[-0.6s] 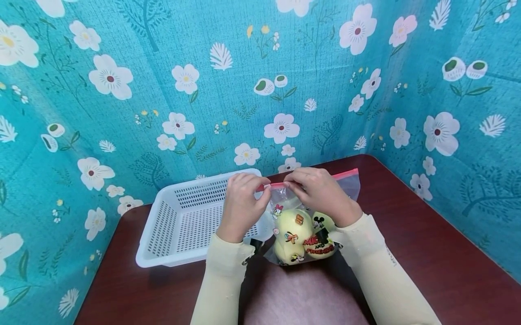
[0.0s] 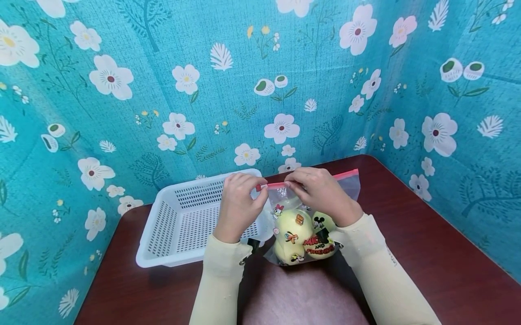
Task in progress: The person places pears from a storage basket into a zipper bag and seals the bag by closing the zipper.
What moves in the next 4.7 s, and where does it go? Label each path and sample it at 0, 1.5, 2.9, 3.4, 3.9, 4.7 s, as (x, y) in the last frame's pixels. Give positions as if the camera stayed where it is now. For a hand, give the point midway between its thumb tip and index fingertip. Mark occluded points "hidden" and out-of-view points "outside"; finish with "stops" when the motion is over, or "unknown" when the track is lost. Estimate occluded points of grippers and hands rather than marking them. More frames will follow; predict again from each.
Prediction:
clear Mickey zipper bag of pears: (309, 222) (308, 220) (317, 226) (335, 245) (351, 263) (333, 222)
left hand: (270, 185) (266, 187) (264, 206) (276, 219) (283, 226) (279, 184)
right hand: (290, 186) (340, 178) (376, 186) (407, 202) (418, 208) (375, 166)

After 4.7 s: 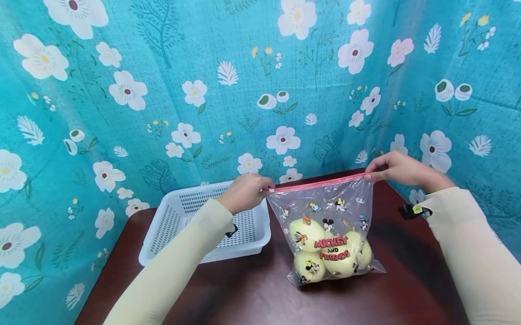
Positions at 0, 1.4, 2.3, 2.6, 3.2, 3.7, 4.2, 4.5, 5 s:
clear Mickey zipper bag of pears: (326, 230) (321, 220) (317, 218) (317, 219) (318, 218) (321, 217) (323, 218) stops
left hand: (277, 191) (313, 237) (320, 225) (318, 222) (318, 219) (326, 214) (325, 221) (317, 243) (310, 257)
right hand: (369, 178) (360, 179) (321, 216) (320, 213) (321, 213) (330, 206) (333, 206) (327, 194) (322, 193)

